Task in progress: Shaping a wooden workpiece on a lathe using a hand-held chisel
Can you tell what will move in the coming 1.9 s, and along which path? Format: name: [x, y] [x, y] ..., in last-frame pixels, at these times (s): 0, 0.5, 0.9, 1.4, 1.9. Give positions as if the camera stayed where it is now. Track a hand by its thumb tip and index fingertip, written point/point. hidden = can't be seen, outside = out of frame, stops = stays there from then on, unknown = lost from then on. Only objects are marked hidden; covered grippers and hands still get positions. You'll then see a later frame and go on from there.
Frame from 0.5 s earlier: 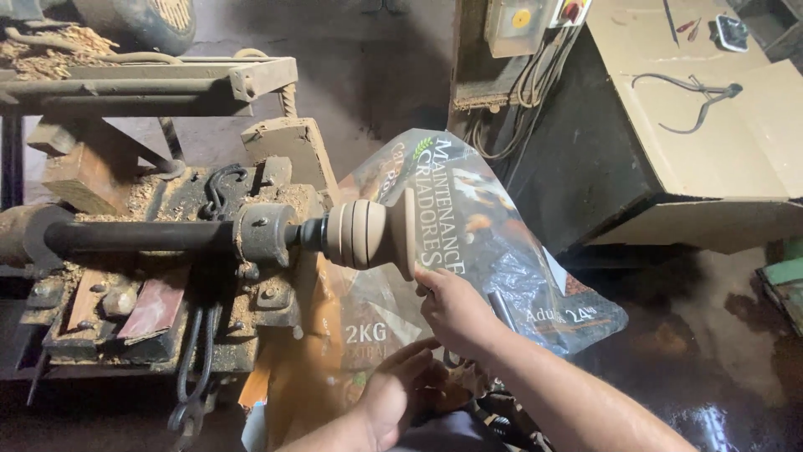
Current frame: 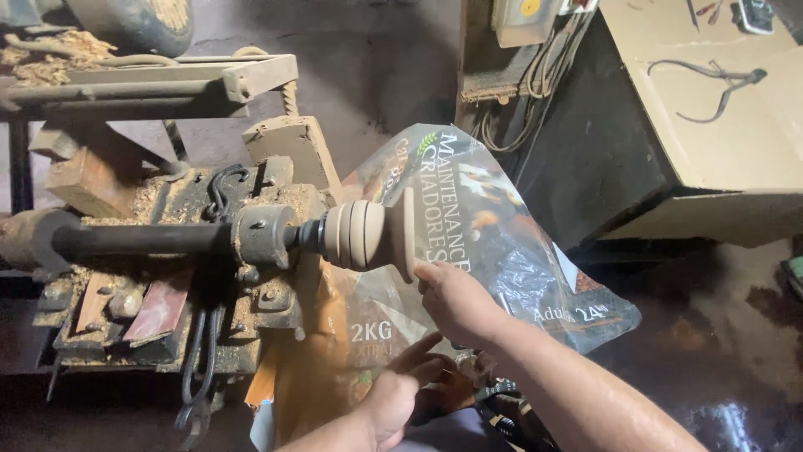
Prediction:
left hand: [443, 363]/[444, 334] [460, 362]/[460, 347] [460, 363]/[462, 349] [461, 370]/[461, 361] [450, 373]/[454, 355]
right hand: [435, 296]/[428, 294] [436, 288]/[418, 286] [441, 291]/[411, 263] [444, 294]/[413, 258] [439, 278]/[421, 253]

